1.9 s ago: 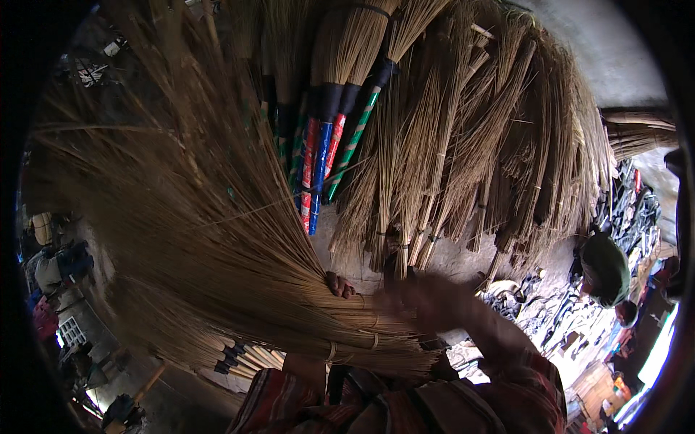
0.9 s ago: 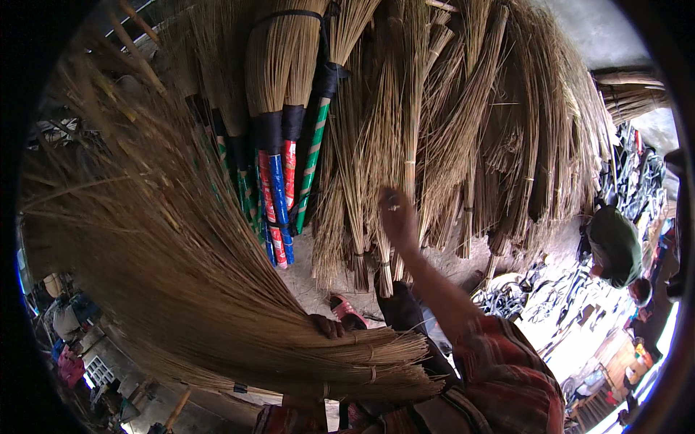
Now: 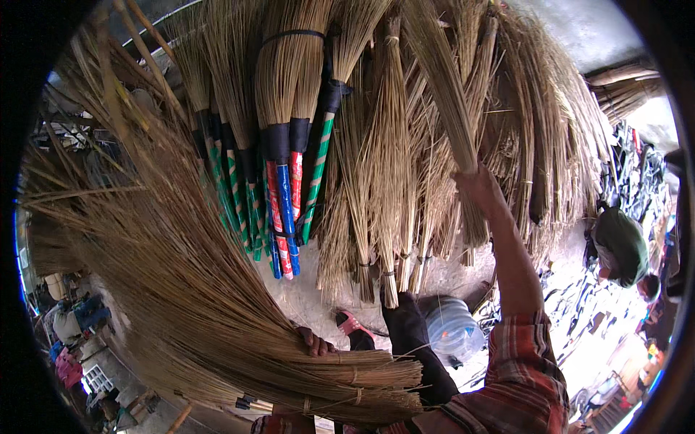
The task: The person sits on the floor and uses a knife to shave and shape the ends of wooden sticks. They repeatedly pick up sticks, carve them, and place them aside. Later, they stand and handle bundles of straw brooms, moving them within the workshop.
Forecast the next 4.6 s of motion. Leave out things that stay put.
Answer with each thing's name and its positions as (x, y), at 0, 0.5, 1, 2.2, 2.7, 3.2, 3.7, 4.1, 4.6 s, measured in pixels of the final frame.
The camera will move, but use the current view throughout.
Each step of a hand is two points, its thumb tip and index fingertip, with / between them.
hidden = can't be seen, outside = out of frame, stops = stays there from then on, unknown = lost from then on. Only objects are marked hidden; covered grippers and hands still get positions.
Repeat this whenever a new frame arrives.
armful of straw bundles: (223, 325) (249, 339) (278, 294) (269, 299) (203, 384) outside outside outside outside
tied straw bundle: (451, 109) (295, 361) hidden hidden hidden hidden hidden hidden hidden
tied brown straw bundle: (540, 136) (540, 136) (540, 136) (552, 144) (323, 415) hidden hidden hidden hidden
left hand: (292, 342)/(312, 334) (321, 330)/(342, 327) (357, 320)/(377, 319) (353, 298)/(376, 301) (296, 372)/(327, 386) unknown
right hand: (452, 176)/(459, 171) (370, 390)/(376, 364) (533, 192)/(545, 190) (539, 217)/(543, 221) outside/(398, 432) outside outside outside outside

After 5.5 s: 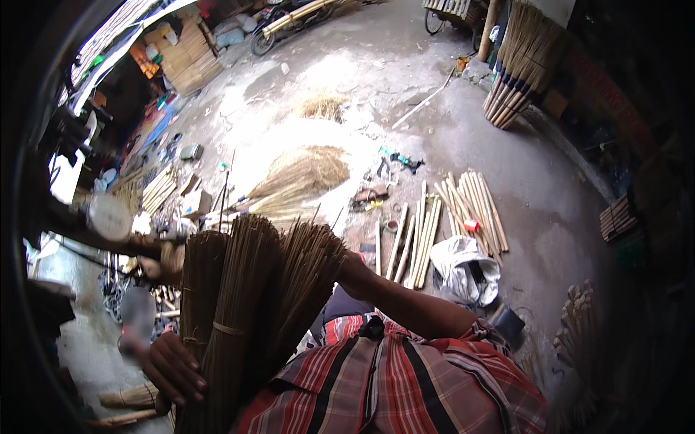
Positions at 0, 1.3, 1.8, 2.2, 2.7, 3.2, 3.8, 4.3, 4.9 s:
armful of straw bundles: (241, 320) (344, 29) (339, 8) (334, 5) (315, 18) (277, 31) (245, 43) (221, 55) (206, 63)
left hand: (163, 406)/(181, 402) (321, 8)/(334, 9) outside outside outside (268, 6)/(270, 6) (237, 18)/(236, 20) (209, 31)/(209, 33) (190, 40)/(188, 44)
right hand: (317, 260)/(304, 255) (364, 31)/(358, 34) (356, 11)/(350, 14) (338, 7)/(333, 12) (313, 14)/(311, 18) (271, 24)/(270, 28) (231, 43)/(231, 47) (204, 58)/(204, 61) (179, 75)/(182, 77)

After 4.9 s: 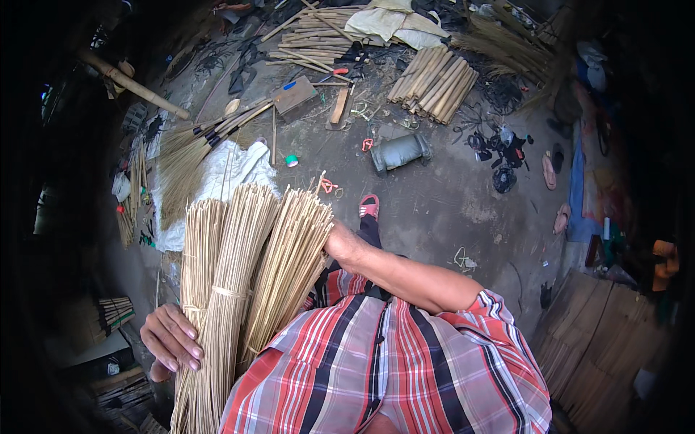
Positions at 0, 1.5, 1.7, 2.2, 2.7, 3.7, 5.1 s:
armful of straw bundles: (233, 304) (283, 120) (366, 141) (362, 182) stops
small dark green stool: (399, 153) (399, 153) (399, 153) (399, 153) (399, 153) (461, 161) hidden
left hand: (155, 374)/(174, 363) (229, 47)/(252, 41) (301, 63)/(332, 50) (416, 226)/(423, 226) (470, 189)/(468, 196) (484, 187)/(493, 188) (422, 188)/(421, 190)
right hand: (301, 213)/(290, 218) (371, 32)/(363, 49) (414, 52)/(409, 67) (416, 70)/(419, 83) (464, 134)/(462, 133) (436, 154)/(435, 153) (386, 181)/(380, 183)

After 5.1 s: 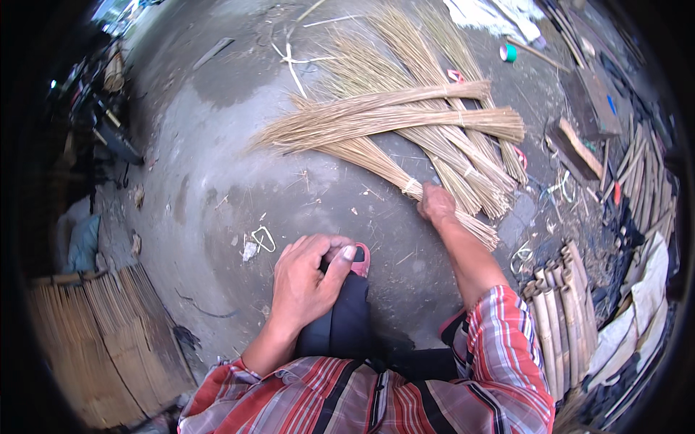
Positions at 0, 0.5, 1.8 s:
tied pale straw bundle: (380, 165) (308, 146) (335, 71)
left hand: (347, 252)/(345, 248) (277, 213)/(299, 166) (304, 161)/(297, 144)
right hand: (428, 202)/(428, 190) (441, 235)/(450, 208) (617, 215)/(613, 208)

